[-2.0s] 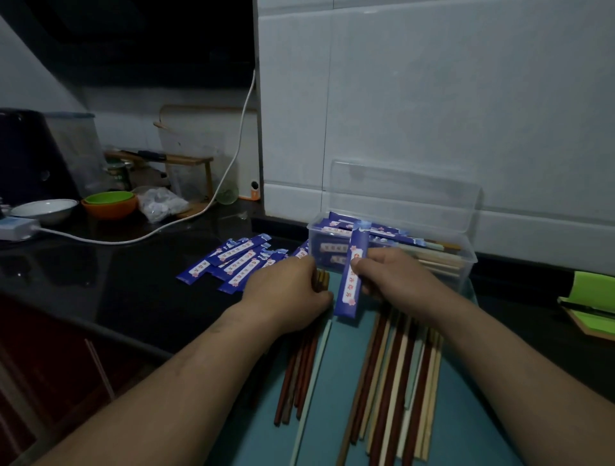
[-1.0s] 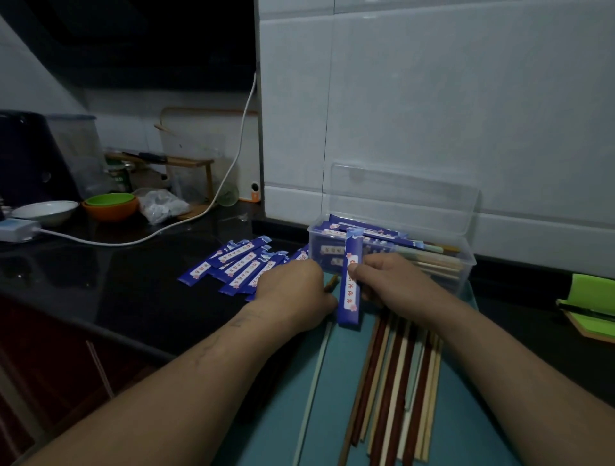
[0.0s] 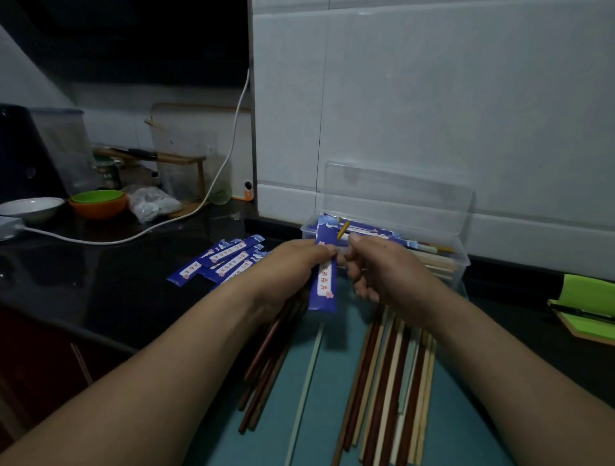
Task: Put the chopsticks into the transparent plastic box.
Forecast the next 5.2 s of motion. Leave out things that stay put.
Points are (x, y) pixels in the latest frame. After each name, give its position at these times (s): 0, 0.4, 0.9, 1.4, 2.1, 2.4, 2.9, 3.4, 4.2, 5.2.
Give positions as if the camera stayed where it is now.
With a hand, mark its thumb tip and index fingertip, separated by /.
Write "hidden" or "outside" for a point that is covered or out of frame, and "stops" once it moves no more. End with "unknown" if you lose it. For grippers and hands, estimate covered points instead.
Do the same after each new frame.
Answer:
blue paper chopstick sleeve: (326, 264) (333, 276) (319, 259) (318, 260) (297, 251) (318, 235) (326, 253) (327, 264) (319, 296) (365, 208)
pair of red-brown chopsticks with gold ends: (298, 300) (324, 284) (370, 243) (381, 234) (395, 228) (390, 233) (417, 217) (437, 213) (358, 249) (411, 205)
left hand: (332, 251)/(344, 263) (341, 253)/(352, 271) (320, 239)/(332, 255) (318, 238)/(335, 248) (304, 234)/(321, 239) (319, 221)/(335, 245) (339, 262)/(339, 252) (339, 275)/(345, 261) (345, 258)/(347, 269) (314, 232)/(307, 206)
right hand: (350, 235)/(339, 261) (378, 218)/(370, 233) (398, 209)/(387, 226) (371, 219)/(362, 237) (373, 220)/(363, 245) (375, 218)/(361, 248) (410, 198)/(388, 227) (435, 193)/(409, 218) (385, 209)/(371, 225) (474, 194)/(465, 196)

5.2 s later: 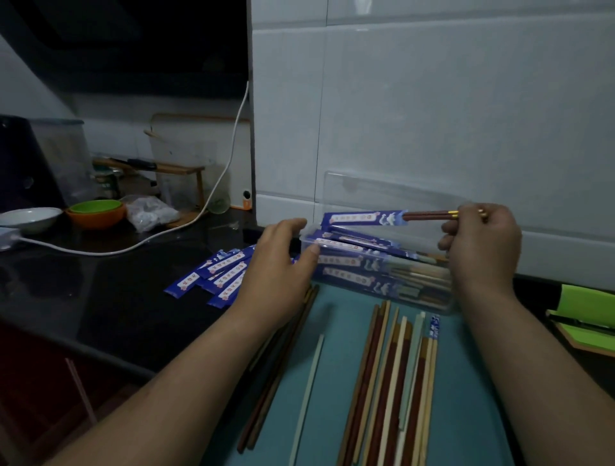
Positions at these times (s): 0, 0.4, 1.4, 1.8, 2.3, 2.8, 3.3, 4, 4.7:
blue paper chopstick sleeve: (363, 219) (352, 232) stops
pair of red-brown chopsticks with gold ends: (408, 216) (396, 236) (397, 246) stops
bunch of mixed chopsticks: (392, 386) (392, 386) (392, 395) (383, 394) (290, 394) (291, 378) (298, 385) (294, 395) (286, 381)
pair of red-brown chopsticks with gold ends: hidden hidden hidden hidden (357, 403) (364, 397) (356, 381) (352, 383) (322, 334)
pair of pale chopsticks with blue patterned ends: (428, 389) (428, 389) (427, 398) (410, 398) (312, 382) (321, 376) stops
left hand: (312, 244)/(305, 218) (316, 250)/(313, 229) (325, 289)/(318, 289) (323, 293)/(311, 286) (325, 289)/(321, 285) (316, 289)/(308, 300) (335, 305)/(322, 302) (338, 303)/(320, 307) (341, 266)/(332, 288)
right hand: (470, 206)/(462, 208) (436, 229)/(441, 232) (384, 293)/(404, 309) (385, 316)/(398, 334) (325, 311)/(339, 303) (334, 306)/(349, 334) (336, 295)/(347, 284) (336, 294)/(344, 286) (342, 258)/(331, 265)

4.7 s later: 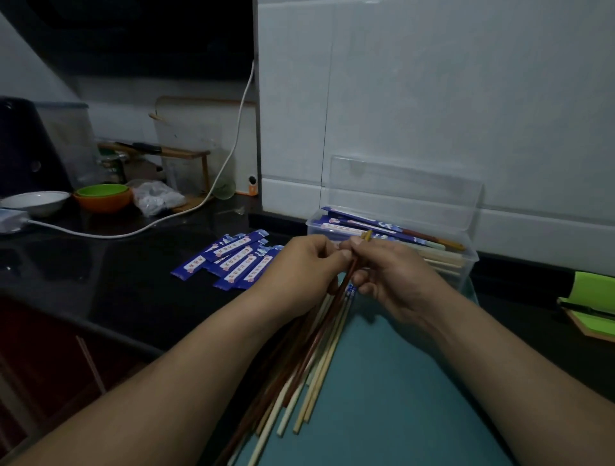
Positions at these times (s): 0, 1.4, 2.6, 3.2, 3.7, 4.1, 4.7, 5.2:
pair of red-brown chopsticks with gold ends: (328, 317) (375, 238) (396, 230) (408, 227) (410, 227) (455, 208) (462, 207) (381, 237)
blue paper chopstick sleeve: hidden hidden (271, 224) (336, 246) (329, 250) (330, 249) (330, 255) (337, 258)
left hand: (348, 249)/(339, 272) (334, 242)/(336, 277) (271, 234)/(269, 238) (335, 252)/(343, 259) (345, 257)/(335, 233) (347, 252)/(338, 236) (340, 257)/(340, 255) (353, 262)/(355, 241)
right hand: (349, 242)/(338, 249) (358, 225)/(343, 245) (372, 221)/(353, 245) (379, 220)/(360, 241) (369, 220)/(359, 240) (413, 199)/(389, 224) (438, 194)/(416, 214) (363, 217)/(340, 243)

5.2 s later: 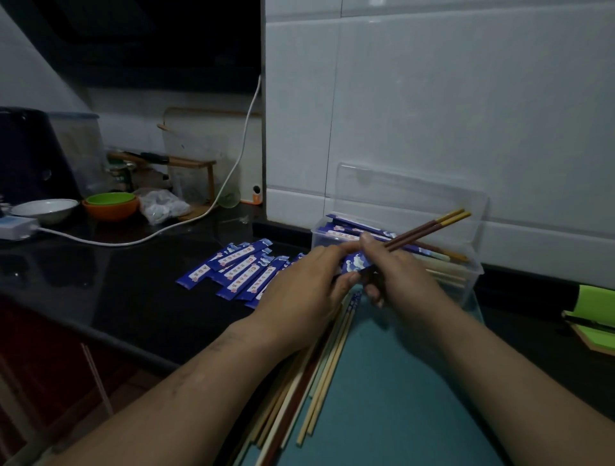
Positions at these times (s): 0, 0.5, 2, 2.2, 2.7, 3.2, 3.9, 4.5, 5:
pair of red-brown chopsticks with gold ends: (384, 249) (366, 254) (405, 245) stops
blue paper chopstick sleeve: (341, 269) (337, 267) (385, 240) (381, 238) (362, 236) stops
pair of pale chopsticks with blue patterned ends: (330, 365) (330, 365) (330, 365) (330, 365) (330, 365) (324, 372) (311, 402) (304, 398) (320, 381)
left hand: (356, 274)/(358, 253) (351, 271)/(345, 265) (383, 238)/(384, 236) (376, 240)/(375, 236) (357, 253)/(359, 231) (355, 324)/(329, 317) (353, 326)/(342, 322) (342, 327)/(333, 324) (357, 338)/(343, 319)
right hand: (367, 229)/(343, 254) (406, 220)/(380, 236) (378, 256)/(374, 281) (378, 258)/(372, 280) (386, 250)/(382, 266) (357, 291)/(365, 299) (360, 295)/(371, 308) (357, 294)/(367, 307) (359, 285)/(370, 306)

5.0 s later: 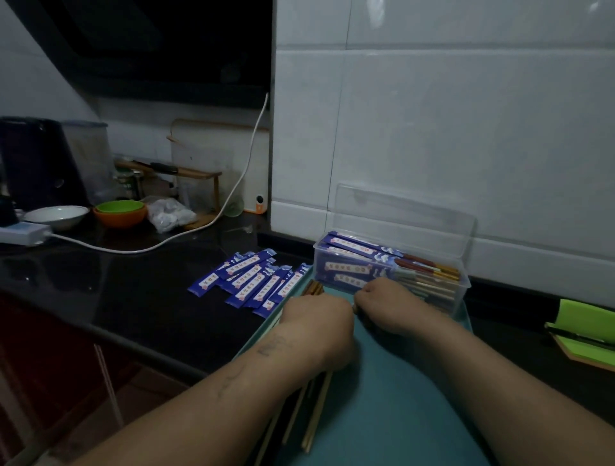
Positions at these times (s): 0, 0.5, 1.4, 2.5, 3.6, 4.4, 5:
pair of pale chopsticks with blue patterned ends: (325, 384) (313, 337) (320, 335) (331, 329) (351, 304) (359, 268) (382, 259)
blue paper chopstick sleeve: hidden hidden hidden (283, 273) (320, 276) (332, 280) (320, 280)
left hand: (358, 346)/(345, 328) (334, 300)/(310, 314) (343, 304)/(346, 318) (293, 280)/(279, 289) (330, 278)/(326, 275) (354, 276)/(346, 275) (349, 281)/(350, 285)
right hand: (359, 296)/(369, 315) (348, 257)/(339, 287) (322, 271)/(323, 298) (332, 276)/(327, 291) (362, 249)/(360, 267) (364, 244)/(357, 261) (391, 236)/(375, 255)

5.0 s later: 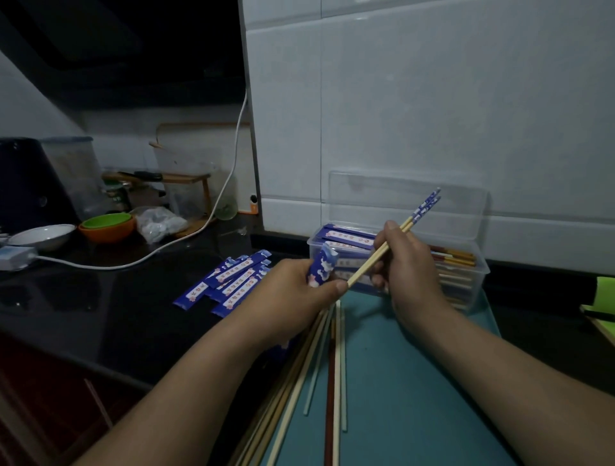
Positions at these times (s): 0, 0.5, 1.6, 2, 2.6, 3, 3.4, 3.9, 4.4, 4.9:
pair of pale chopsticks with blue patterned ends: (382, 250) (392, 237) (347, 261) (334, 271) (329, 288) (359, 232) (351, 214) (437, 241) stops
blue paper chopstick sleeve: (312, 281) (311, 280) (300, 323) (296, 325) (296, 328) (308, 242) (307, 222) (354, 235) (352, 229) (356, 229)
left hand: (345, 279)/(347, 283) (343, 273)/(349, 259) (340, 270)/(348, 292) (339, 274)/(341, 296) (343, 274)/(348, 297) (280, 235)/(295, 245) (283, 230)/(292, 233) (341, 218)/(319, 213) (371, 248)/(381, 231) (352, 238)/(352, 220)
right hand: (391, 223)/(374, 247) (382, 224)/(369, 246) (352, 231)/(336, 258) (347, 239)/(343, 251) (372, 224)/(370, 232) (415, 204)/(414, 215) (407, 205)/(414, 187) (385, 217)/(381, 220) (382, 221)/(377, 227) (376, 225)/(372, 240)

